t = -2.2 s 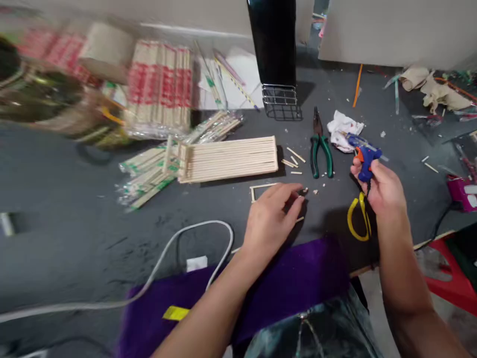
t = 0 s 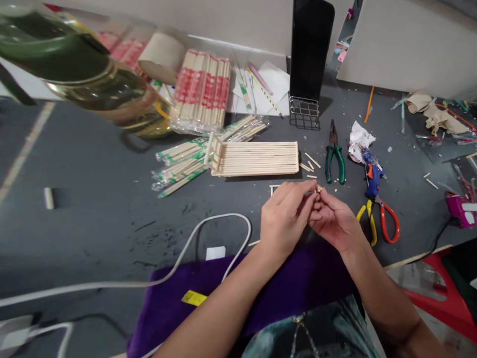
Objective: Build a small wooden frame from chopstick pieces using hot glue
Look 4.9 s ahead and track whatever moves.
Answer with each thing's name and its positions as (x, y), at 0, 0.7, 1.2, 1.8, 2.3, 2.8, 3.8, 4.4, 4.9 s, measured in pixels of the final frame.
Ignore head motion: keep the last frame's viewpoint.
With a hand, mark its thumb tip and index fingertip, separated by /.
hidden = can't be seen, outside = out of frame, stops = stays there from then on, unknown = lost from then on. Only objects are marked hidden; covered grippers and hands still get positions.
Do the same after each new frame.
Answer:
tiny wooden chopstick piece: (318, 189) (318, 191) (315, 190) (315, 190) (317, 191) (317, 192) (314, 199) stops
left hand: (312, 194)/(316, 185) (314, 196)/(320, 187) (312, 193)/(313, 182) (310, 193)/(312, 182) (312, 194)/(318, 191) (314, 195)/(318, 191) (308, 200)/(313, 199) stops
right hand: (315, 188)/(316, 189) (315, 187)/(316, 192) (320, 187)/(317, 189) (318, 188)/(316, 189) (319, 189)/(316, 191) (319, 190)/(316, 193) (320, 201)/(313, 199) stops

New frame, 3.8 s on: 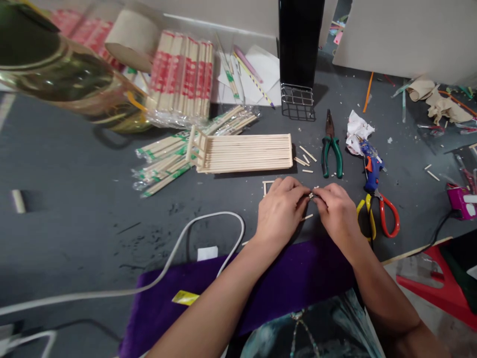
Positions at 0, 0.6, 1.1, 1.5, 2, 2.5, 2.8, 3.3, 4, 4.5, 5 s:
right hand: (317, 197)/(310, 195) (316, 196)/(309, 197) (319, 196)/(311, 195) (327, 187)/(318, 189) (324, 191)/(317, 194) (319, 196)/(315, 198) (317, 199)/(316, 200) (318, 195)/(314, 198) stops

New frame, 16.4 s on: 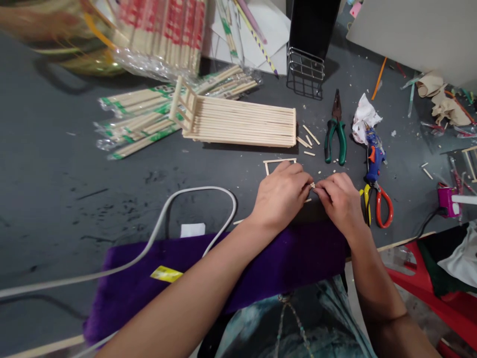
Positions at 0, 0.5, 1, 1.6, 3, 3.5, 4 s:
left hand: (309, 183)/(310, 187) (308, 184)/(310, 187) (304, 180)/(308, 182) (313, 182)/(315, 185) (320, 184)/(319, 181) stops
right hand: (315, 188)/(314, 190) (316, 188)/(314, 191) (326, 175)/(317, 174) (324, 184)/(319, 188) (327, 183)/(320, 188) (327, 183)/(319, 187) (324, 182)/(317, 184)

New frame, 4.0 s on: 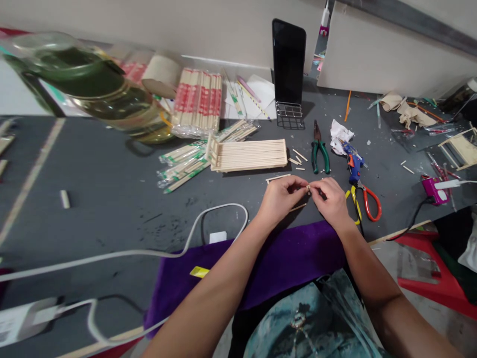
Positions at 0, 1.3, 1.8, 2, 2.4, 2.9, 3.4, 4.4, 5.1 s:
left hand: (307, 189)/(308, 188) (298, 189)/(302, 191) (294, 188)/(299, 191) (293, 187)/(297, 189) (297, 185)/(300, 187) (300, 188)/(298, 188) (293, 188)/(296, 188) (297, 194)/(301, 196) (294, 194)/(300, 195)
right hand: (312, 187)/(308, 190) (311, 188)/(307, 191) (315, 195)/(313, 196) (311, 194)/(310, 194) (312, 192)/(309, 194) (318, 189)/(318, 192) (319, 195)/(315, 198) (310, 194)/(305, 189) (312, 193)/(304, 188)

